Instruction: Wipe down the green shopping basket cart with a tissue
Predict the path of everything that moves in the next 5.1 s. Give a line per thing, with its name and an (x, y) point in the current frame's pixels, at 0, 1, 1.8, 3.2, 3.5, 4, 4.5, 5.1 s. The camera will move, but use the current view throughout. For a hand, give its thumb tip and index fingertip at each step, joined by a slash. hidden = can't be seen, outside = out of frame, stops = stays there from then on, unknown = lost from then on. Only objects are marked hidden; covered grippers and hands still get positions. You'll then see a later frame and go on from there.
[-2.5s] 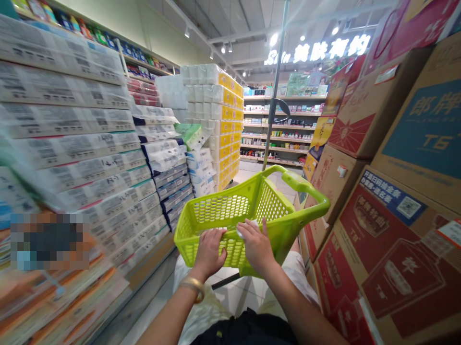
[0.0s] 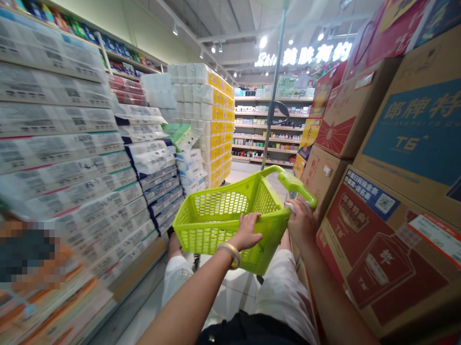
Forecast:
white tissue: (291, 206) (281, 215) (257, 224) (264, 222) (293, 213) (295, 214) (295, 220) (290, 222)
left hand: (259, 236)/(262, 216) (239, 232)/(244, 218) (245, 233)/(248, 217) (251, 241)/(256, 216) (251, 240)/(256, 217) (250, 240)/(255, 218) (248, 240)/(253, 219) (245, 237)/(253, 220)
right hand: (293, 208)/(285, 203) (283, 217)/(273, 210) (259, 227)/(249, 219) (270, 224)/(259, 217) (292, 215)/(284, 209) (295, 217)/(288, 211) (292, 220)/(284, 215) (288, 221)/(282, 218)

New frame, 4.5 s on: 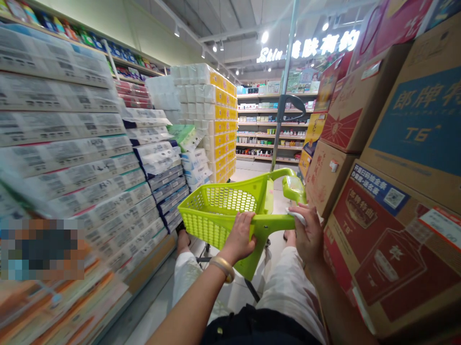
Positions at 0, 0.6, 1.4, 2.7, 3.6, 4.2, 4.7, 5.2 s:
green shopping basket cart: (239, 208) (238, 209) (234, 206) (229, 210) stops
white tissue: (298, 217) (294, 218) (277, 226) (249, 231) (248, 229) (266, 215) (262, 219) (247, 232)
left hand: (253, 237)/(257, 216) (249, 233)/(257, 216) (239, 228)/(245, 218) (253, 237)/(253, 224) (250, 238)/(252, 224) (249, 239)/(250, 225) (249, 239)/(250, 226) (247, 239)/(248, 228)
right hand: (295, 216)/(288, 211) (292, 217)/(285, 214) (277, 227)/(269, 223) (255, 235)/(244, 232) (254, 232)/(244, 228) (264, 217)/(256, 215) (260, 221)/(253, 217) (253, 233)/(243, 229)

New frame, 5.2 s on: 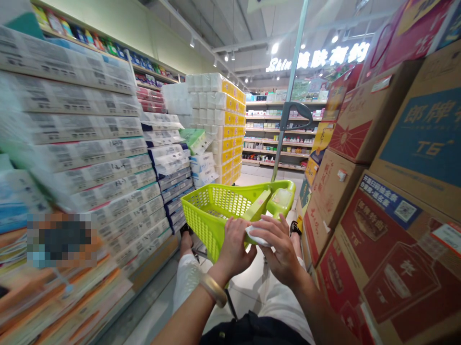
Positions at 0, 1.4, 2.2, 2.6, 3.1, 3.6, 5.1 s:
white tissue: (256, 236) (271, 225) (258, 234) (262, 234) (269, 220) (265, 217) (260, 207)
left hand: (254, 243)/(256, 232) (254, 245)/(254, 232) (252, 243)/(253, 232) (252, 244)/(252, 232) (251, 243)/(251, 230) (244, 237)/(243, 227) (250, 231)/(244, 223)
right hand: (261, 237)/(252, 233) (273, 228)/(263, 224) (262, 236)/(252, 233) (267, 234)/(256, 231) (271, 224)/(262, 223) (268, 221)/(259, 218) (266, 210)/(256, 207)

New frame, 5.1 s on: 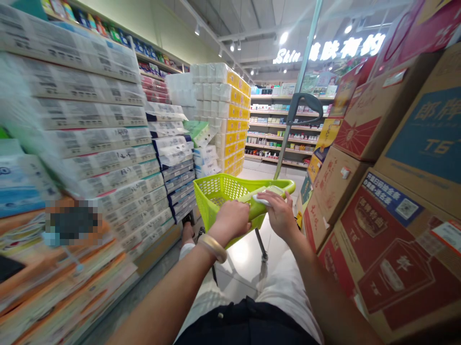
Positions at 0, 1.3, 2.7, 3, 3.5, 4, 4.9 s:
green shopping basket cart: (239, 198) (243, 205) (246, 208) stops
white tissue: (261, 199) (248, 193) (265, 206) (248, 210) (255, 208) (254, 199) (253, 196)
left hand: (250, 222)/(245, 215) (242, 222)/(232, 213) (236, 219)/(231, 213) stops
right hand: (267, 202)/(257, 200) (245, 193)/(245, 200) (265, 207)/(257, 201) (252, 216)/(242, 207) (258, 210)/(251, 202) (251, 199)/(245, 199) (251, 196)/(248, 203)

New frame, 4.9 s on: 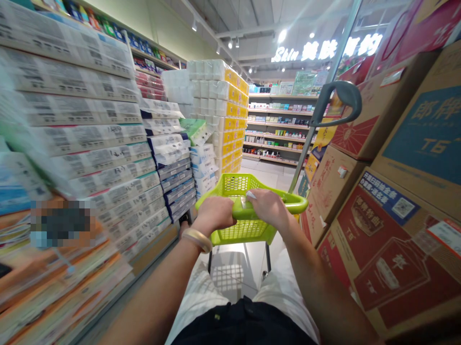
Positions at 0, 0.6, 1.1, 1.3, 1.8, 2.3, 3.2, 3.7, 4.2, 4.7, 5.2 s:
green shopping basket cart: (244, 207) (243, 207) (244, 207) (243, 207) (243, 207) (243, 207) (244, 207) (241, 207) (239, 204) (236, 201) (236, 200)
white tissue: (251, 196) (246, 208) (258, 205) (269, 203) (249, 209) (246, 202) (245, 191) (265, 198) (267, 204) (271, 202) (277, 204)
left hand: (233, 220)/(229, 213) (232, 219)/(228, 213) (231, 219)/(228, 214) (231, 219)/(228, 213) (230, 219)/(228, 214) (231, 218)/(228, 214) (231, 218)/(227, 214) (227, 218)/(225, 213) (213, 212)/(212, 206) (248, 218)/(254, 194) (244, 210)/(249, 199)
right hand: (248, 196)/(246, 202) (246, 209)/(238, 202) (260, 208)/(252, 199) (268, 205)/(261, 198) (255, 210)/(247, 202) (246, 202)/(239, 202) (238, 192)/(242, 199) (263, 200)/(257, 196) (269, 204)/(262, 200) (269, 202)/(260, 200) (274, 204)/(265, 198)

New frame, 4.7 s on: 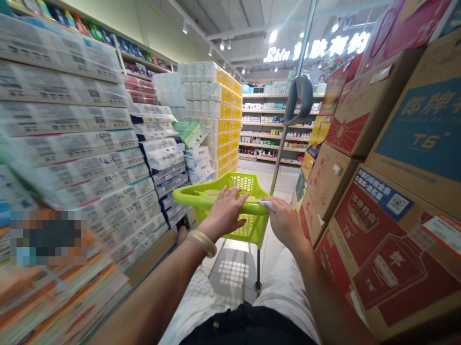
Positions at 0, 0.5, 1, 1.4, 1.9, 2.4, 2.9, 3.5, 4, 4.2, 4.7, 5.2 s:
white tissue: (267, 204) (273, 206) (254, 212) (251, 215) (258, 209) (269, 203) (263, 207) (258, 206) (257, 207) (247, 214) (264, 209) (263, 215)
left hand: (245, 222)/(250, 196) (240, 213)/(245, 202) (238, 214)/(244, 203) (237, 213)/(244, 204) (236, 213)/(244, 204) (235, 214)/(243, 204) (232, 215)/(239, 205) (230, 216)/(237, 207) stops
right hand: (265, 204)/(256, 202) (270, 206)/(261, 200) (259, 212)/(250, 205) (256, 214)/(246, 207) (256, 208)/(248, 203) (263, 202)/(256, 202) (260, 205)/(252, 203) (253, 205)/(246, 206) (252, 205)/(245, 205) (245, 213)/(237, 211) (259, 209)/(252, 205) (261, 213)/(254, 207)

